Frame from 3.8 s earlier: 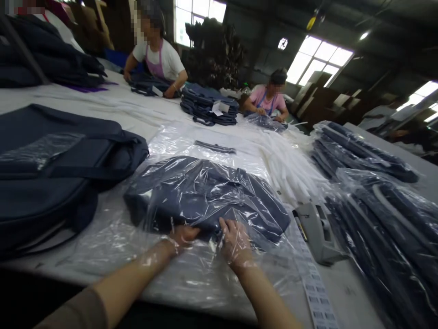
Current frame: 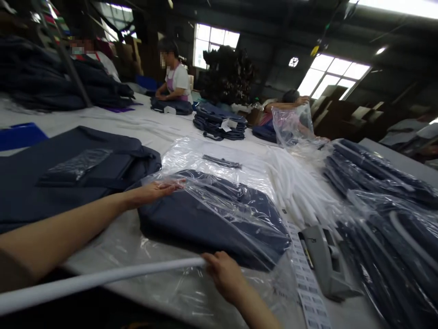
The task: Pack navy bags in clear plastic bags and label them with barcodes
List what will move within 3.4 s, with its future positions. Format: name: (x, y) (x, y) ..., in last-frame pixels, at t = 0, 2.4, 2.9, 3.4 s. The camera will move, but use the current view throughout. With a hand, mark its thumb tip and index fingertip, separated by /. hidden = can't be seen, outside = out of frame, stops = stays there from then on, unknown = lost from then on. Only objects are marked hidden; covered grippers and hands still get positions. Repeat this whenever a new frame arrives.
navy fabric bag: (214, 219) (210, 215) (211, 217) (205, 216)
clear plastic bag: (214, 228) (205, 234) (211, 232) (201, 232)
left hand: (175, 185)/(182, 185) (146, 217)/(154, 219) (182, 248)/(186, 250) (215, 237)/(226, 228)
right hand: (211, 272)/(201, 261) (217, 260)/(214, 239) (217, 256)/(210, 245) (211, 257)/(208, 248)

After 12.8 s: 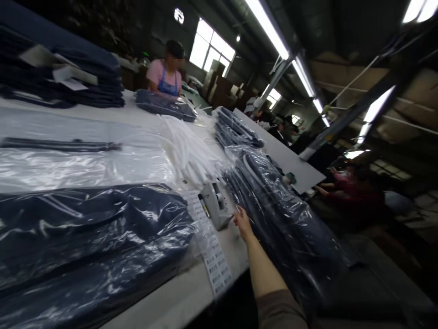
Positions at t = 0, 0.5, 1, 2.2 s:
navy fabric bag: hidden hidden (7, 288) outside
right hand: (236, 210)/(237, 206) (236, 213)/(237, 219) (153, 230)/(164, 234) (54, 324)/(59, 328)

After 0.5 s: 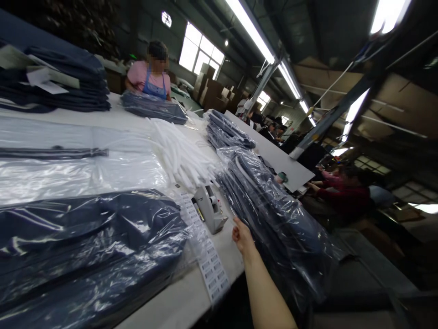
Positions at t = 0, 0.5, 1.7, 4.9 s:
navy fabric bag: hidden (14, 298) outside (90, 296)
clear plastic bag: hidden outside outside (94, 290)
right hand: (229, 213)/(230, 220) (142, 237)/(154, 240) outside (227, 309)/(226, 307)

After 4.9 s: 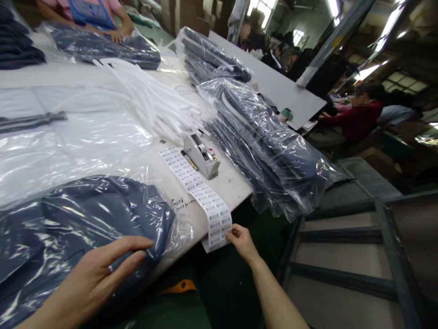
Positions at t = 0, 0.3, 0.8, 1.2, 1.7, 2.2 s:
strip of barcode labels: (202, 195) (204, 196) (200, 193) (197, 190) (193, 192) (99, 182)
single barcode sticker: hidden hidden (217, 219) (217, 214) (219, 221) (93, 219)
left hand: (142, 252)/(148, 244) (212, 225)/(217, 227) (213, 217)/(216, 223) (214, 216)/(216, 220) (202, 221)/(201, 211) outside
right hand: (224, 231)/(225, 230) (225, 220)/(229, 208) (215, 235)/(211, 231) (216, 230)/(213, 227) (220, 224)/(220, 224) (64, 226)/(90, 227)

